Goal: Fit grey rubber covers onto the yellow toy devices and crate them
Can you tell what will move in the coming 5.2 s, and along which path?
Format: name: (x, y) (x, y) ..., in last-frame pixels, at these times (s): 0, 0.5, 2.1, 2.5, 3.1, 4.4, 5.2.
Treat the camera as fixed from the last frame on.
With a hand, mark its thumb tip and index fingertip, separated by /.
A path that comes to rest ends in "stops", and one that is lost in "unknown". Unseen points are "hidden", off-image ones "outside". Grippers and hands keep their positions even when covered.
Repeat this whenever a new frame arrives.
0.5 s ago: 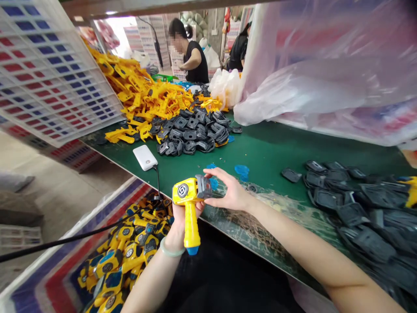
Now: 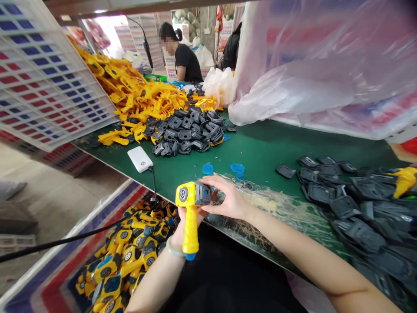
yellow toy device with blue tip: (405, 180) (405, 180) hidden (413, 175) (327, 203) (228, 224) (243, 227)
grey rubber cover with hole: (214, 167) (214, 167) (214, 167) (214, 167) (214, 167) (223, 178) (245, 208)
left hand: (183, 190)/(192, 186) (182, 185)/(189, 184) (207, 230)/(203, 233) (216, 236)/(215, 234) (318, 240)/(291, 196) (230, 217)/(218, 192) (252, 229)/(236, 191)
right hand: (201, 207)/(199, 184) (205, 204)/(204, 181) (376, 146)/(376, 144) (394, 159)/(410, 151) (326, 199)/(328, 179) (225, 189)/(217, 172) (242, 223)/(239, 197)

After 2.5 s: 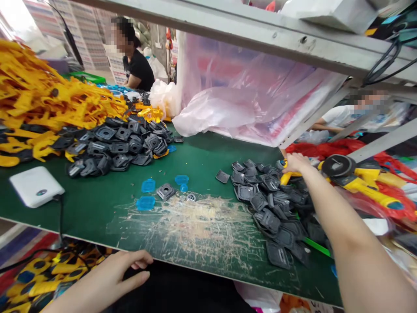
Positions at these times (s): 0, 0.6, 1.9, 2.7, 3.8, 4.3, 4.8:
yellow toy device with blue tip: (286, 173) (242, 203) (158, 252) (178, 251) (163, 245) (166, 251) (168, 250)
grey rubber cover with hole: (166, 191) (166, 191) (168, 193) (178, 227) (218, 219) (188, 233) (192, 232)
left hand: (149, 272)/(152, 267) (237, 242)/(223, 203) (166, 241)/(153, 214) (185, 250)/(173, 209) (156, 210)/(169, 209) (169, 216)/(182, 215) (160, 219)/(165, 202)
right hand: (280, 162)/(285, 157) (244, 201)/(245, 184) (169, 206)/(160, 189) (171, 249)/(172, 216) (215, 221)/(215, 211) (176, 253)/(185, 213) (170, 244)/(178, 216)

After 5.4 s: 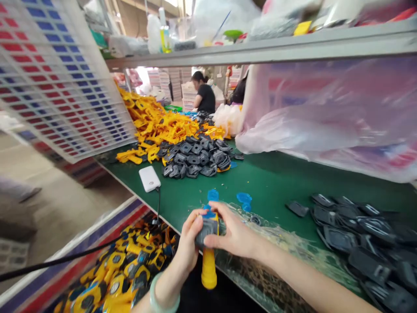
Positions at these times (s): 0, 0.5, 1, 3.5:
left hand: (202, 216)/(206, 214) (210, 249)/(208, 213) (210, 252)/(207, 214) (157, 257)/(155, 249)
right hand: (201, 242)/(208, 201) (216, 243)/(207, 218) (217, 245)/(212, 221) (160, 293)/(160, 299)

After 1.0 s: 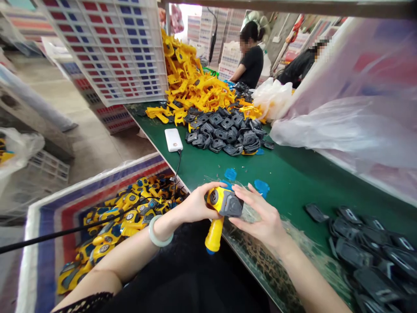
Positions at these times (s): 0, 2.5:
left hand: (222, 217)/(225, 187) (165, 207)/(164, 201)
right hand: (233, 215)/(236, 193) (167, 232)/(166, 236)

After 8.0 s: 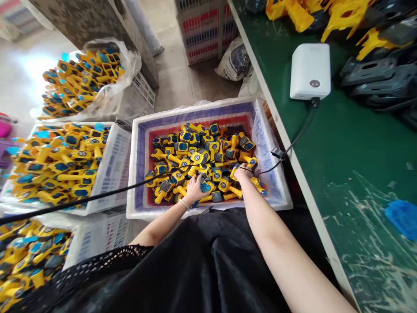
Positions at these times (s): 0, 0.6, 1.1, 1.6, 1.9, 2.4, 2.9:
left hand: (206, 194)/(200, 176) (206, 186)/(203, 174) (216, 173)/(219, 166) (208, 171)/(211, 167) (205, 169)/(211, 166) (219, 164)/(219, 163) (212, 142)/(210, 134)
right hand: (236, 172)/(242, 167) (229, 167)/(230, 161) (218, 176)/(222, 173) (212, 175)/(217, 174) (214, 172)/(219, 170) (219, 172)/(225, 166) (213, 181)/(215, 173)

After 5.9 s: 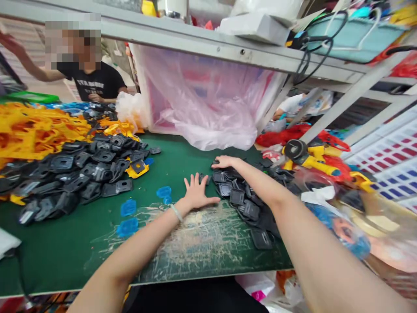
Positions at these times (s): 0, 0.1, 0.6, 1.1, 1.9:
pile of grey rubber covers: (246, 193) (247, 195) (262, 192) (257, 184) (257, 184)
left hand: (221, 201)/(208, 176) (235, 206)/(223, 180) (246, 220)/(243, 193) (177, 215)/(167, 193) (118, 256)/(113, 244)
right hand: (225, 141)/(230, 149) (223, 153)/(228, 157) (259, 245)/(246, 229) (248, 242)/(244, 228) (250, 260)/(246, 252)

